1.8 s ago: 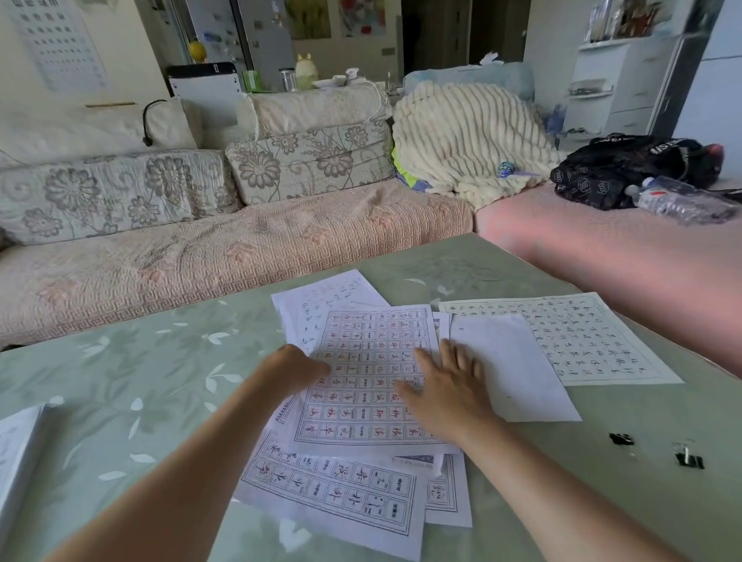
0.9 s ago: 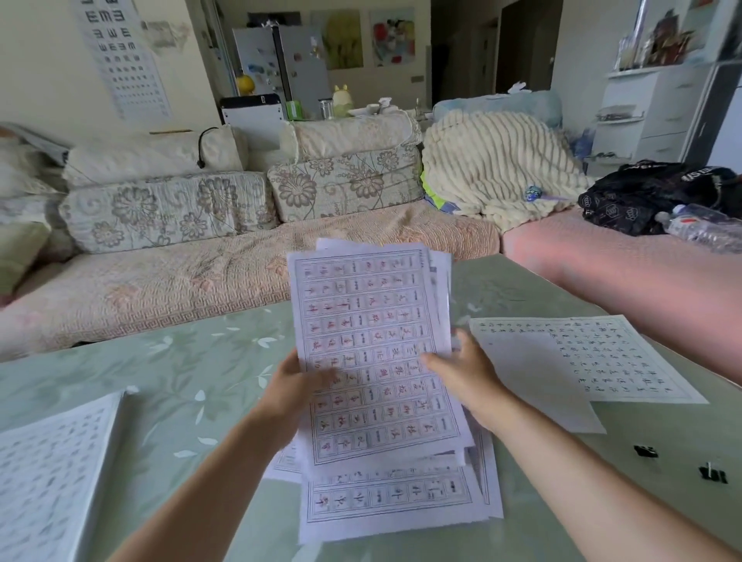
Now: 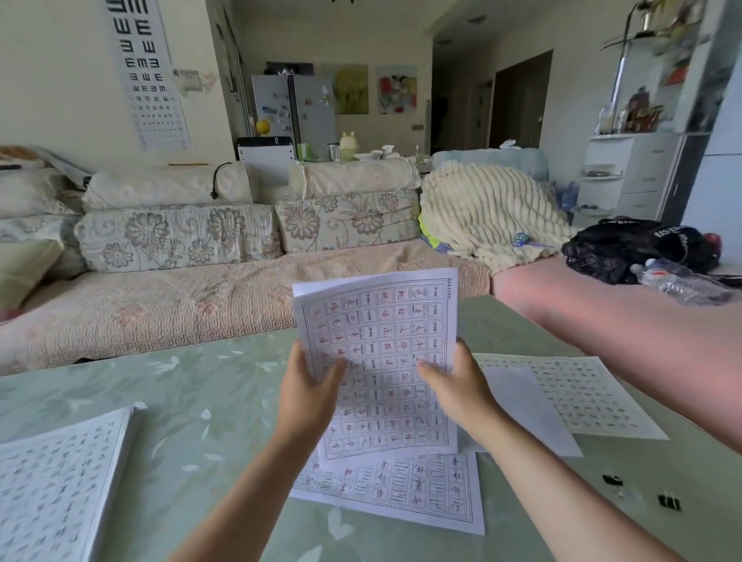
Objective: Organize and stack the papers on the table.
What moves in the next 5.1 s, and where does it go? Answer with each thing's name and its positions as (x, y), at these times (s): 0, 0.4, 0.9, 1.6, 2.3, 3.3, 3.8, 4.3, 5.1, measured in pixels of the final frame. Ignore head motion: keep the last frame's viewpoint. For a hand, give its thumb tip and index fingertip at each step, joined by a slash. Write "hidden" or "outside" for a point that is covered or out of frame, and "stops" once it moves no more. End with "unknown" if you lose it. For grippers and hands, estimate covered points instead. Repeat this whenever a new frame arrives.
red-character grid practice sheets: (380, 365) (371, 358) (290, 393) (104, 495) (91, 503) (59, 495) stops
white handwritten sheets: (371, 358) (371, 358) (371, 358) (371, 358) (371, 358) (371, 358) (373, 359) (385, 385) (335, 404)
cream calligraphy sheet: (580, 394) (580, 394) (580, 394) (580, 394) (580, 394) (580, 394) (580, 394) (580, 394) (462, 390)
blank white sheet: (524, 408) (524, 408) (524, 408) (524, 408) (524, 408) (524, 408) (484, 400) (473, 391) (399, 403)
single grid practice sheet: (394, 484) (394, 484) (394, 484) (394, 484) (394, 484) (394, 484) (385, 479) (488, 533) (488, 533)
left hand: (345, 361)/(330, 338) (326, 373)/(316, 358) (198, 413)/(193, 375) outside outside (217, 474)/(225, 449) (380, 403)/(366, 376) (387, 425)/(377, 422) (388, 469)/(362, 414)
right hand: (419, 361)/(426, 335) (416, 374)/(413, 349) (321, 400)/(320, 370) (79, 486)/(91, 470) (16, 554)/(82, 497) (287, 444)/(291, 419) (403, 442)/(413, 406) (437, 418)/(448, 398) (419, 410)/(426, 414)

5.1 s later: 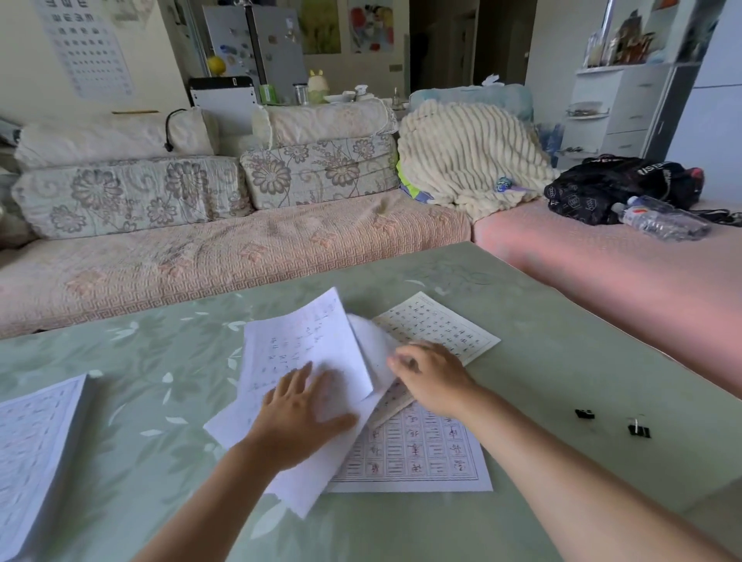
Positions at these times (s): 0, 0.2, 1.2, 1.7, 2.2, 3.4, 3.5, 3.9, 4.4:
white handwritten sheets: (304, 359) (276, 375) (357, 386) (368, 386) (386, 361) (377, 420) (374, 422) (374, 425) (376, 399)
cream calligraphy sheet: (435, 336) (409, 344) (444, 449) (442, 458) (444, 463) (453, 518) (440, 516) (438, 516) (419, 529)
blank white sheet: (371, 353) (354, 371) hidden hidden hidden hidden hidden hidden hidden
single grid practice sheet: (408, 452) (408, 452) (408, 452) (408, 452) (408, 452) (282, 463) (274, 450) (279, 435) (274, 408)
left hand: (356, 420)/(331, 367) (333, 435)/(304, 375) (328, 417)/(308, 372) (330, 419)/(308, 371) (265, 398)/(282, 398) (295, 428)/(269, 373) (292, 419)/(263, 373) (295, 444)/(264, 381) (286, 415)/(254, 377)
right hand: (390, 359)/(399, 363) (401, 370)/(415, 346) (388, 362)/(397, 335) (385, 366)/(396, 354) (414, 345)/(423, 344) (404, 386)/(403, 358) (393, 392)/(396, 356) (378, 396)/(397, 353) (387, 382)/(411, 355)

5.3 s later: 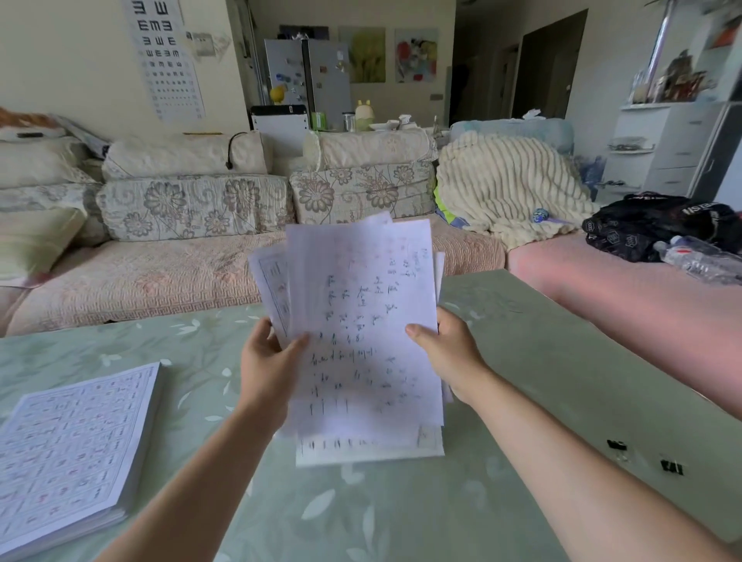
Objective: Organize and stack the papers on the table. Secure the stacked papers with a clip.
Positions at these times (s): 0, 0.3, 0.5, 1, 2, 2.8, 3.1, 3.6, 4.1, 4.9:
white handwritten sheets: (362, 336) (355, 329) (351, 336) (301, 367) (55, 464) (269, 438) (276, 439) (271, 435) stops
single grid practice sheet: (272, 284) (329, 230) hidden hidden hidden hidden hidden hidden hidden hidden
black binder clip: (617, 446) (617, 446) (617, 446) (617, 446) (617, 446) (617, 446) (617, 446) (617, 446) (617, 446) (507, 415)
black binder clip: (672, 467) (672, 467) (672, 467) (672, 467) (672, 467) (672, 467) (672, 467) (672, 467) (636, 453) (584, 432)
left hand: (309, 338)/(302, 320) (315, 315)/(284, 288) (313, 333)/(292, 315) (234, 357)/(237, 348) outside (220, 442)/(209, 434) (255, 445)/(250, 420) (438, 401)/(435, 382) (616, 450)/(621, 419) (554, 428)/(559, 425)
right hand: (410, 328)/(410, 325) (394, 312)/(405, 285) (389, 347)/(395, 321) (365, 365)/(360, 349) (120, 426)/(122, 424) (325, 417)/(325, 413) (312, 427)/(334, 403) (496, 404)/(488, 392) (646, 453)/(626, 433) (589, 444)/(570, 421)

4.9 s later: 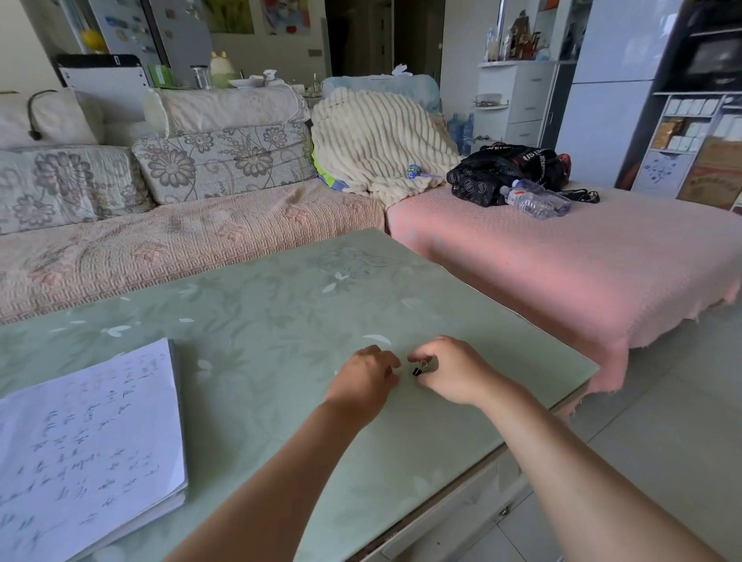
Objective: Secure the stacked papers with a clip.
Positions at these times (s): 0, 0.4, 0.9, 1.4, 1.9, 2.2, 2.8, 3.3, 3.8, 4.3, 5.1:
white handwritten sheets: (87, 446) (87, 446) (87, 446) (87, 446) (87, 446) (59, 478) (51, 470) (97, 468) (104, 476) outside outside
black binder clip: (342, 370) (282, 369) outside outside hidden hidden hidden hidden outside stops
black binder clip: (420, 369) (329, 366) outside outside outside stops
left hand: (392, 371)/(398, 367) (279, 359)/(287, 369) outside outside outside outside outside outside (16, 456)/(26, 451) outside outside
right hand: (422, 378)/(409, 361) (323, 377)/(324, 367) outside/(4, 437) outside outside outside outside (109, 386)/(138, 358) (120, 376)/(158, 343) (84, 366)/(87, 349) (32, 359)/(33, 314)

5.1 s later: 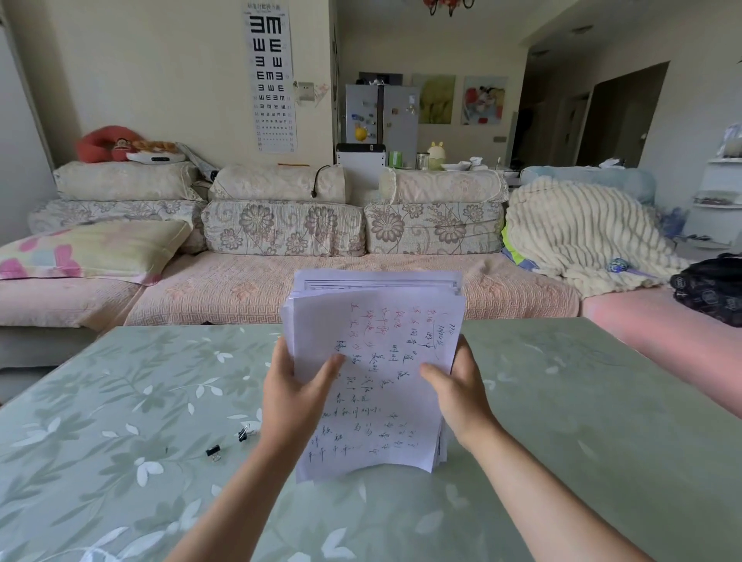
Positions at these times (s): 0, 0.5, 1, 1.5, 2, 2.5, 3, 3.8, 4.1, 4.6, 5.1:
white handwritten sheets: (371, 380) (369, 385) (384, 392) (392, 385) (408, 396) (412, 402) (403, 410) (407, 418) (426, 420) (450, 421) (414, 411)
left hand: (342, 356)/(318, 335) (311, 286)/(314, 289) (294, 340)/(299, 335) (329, 376)/(324, 362) (351, 349)/(342, 331) (329, 376)/(336, 347) (314, 363)/(312, 358) (300, 342)/(301, 338) (435, 345)/(422, 317) (431, 364)/(434, 340) (306, 389)/(309, 365)
right hand: (423, 370)/(424, 339) (423, 379)/(412, 349) (423, 375)/(416, 356) (421, 385)/(416, 366) (431, 331)/(427, 266) (451, 356)/(448, 340) (455, 404)/(453, 383) (467, 394)/(457, 377) (468, 388)/(456, 379) (472, 386)/(456, 368) (468, 387)/(459, 373)

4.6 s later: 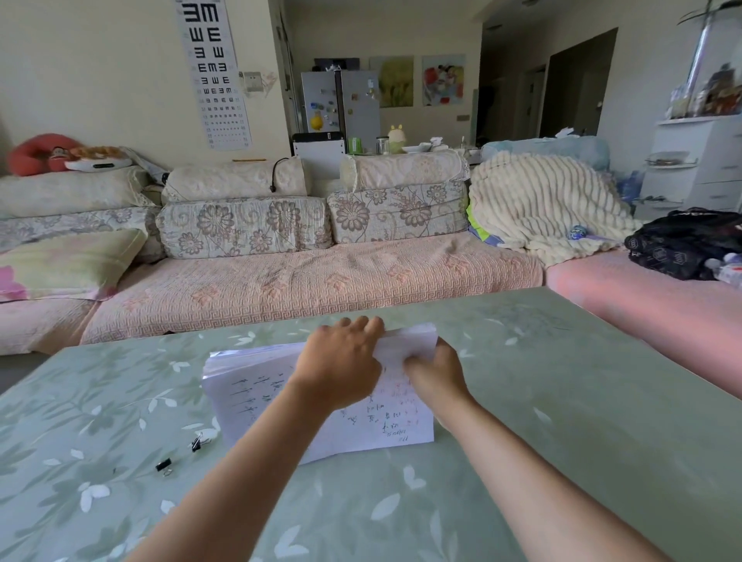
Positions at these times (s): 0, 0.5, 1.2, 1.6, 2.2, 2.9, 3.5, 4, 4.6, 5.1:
white handwritten sheets: (342, 411) (329, 398) (335, 393) (334, 394) (330, 393) (333, 402) (332, 405) (330, 404) (333, 402) (343, 401)
black binder clip: (196, 444) hidden hidden (211, 432) (360, 483) (379, 484) (379, 484) (360, 429) (395, 333) (399, 313)
left hand: (371, 350)/(374, 326) (243, 392)/(247, 366) (212, 434)/(232, 404) (206, 435)/(216, 428) (364, 490)/(375, 483) (346, 343)/(347, 321) (347, 342)/(342, 327) (346, 344)/(343, 326) (349, 342)/(346, 327) (382, 346)/(378, 332)
right hand: (418, 367)/(401, 352) (415, 369)/(405, 356) (411, 374)/(404, 369) (411, 374)/(401, 366) (410, 373)/(399, 364) (414, 373)/(409, 372) (397, 439)/(407, 445) (364, 431)/(373, 436) (398, 342)/(404, 340) (404, 323)/(408, 321)

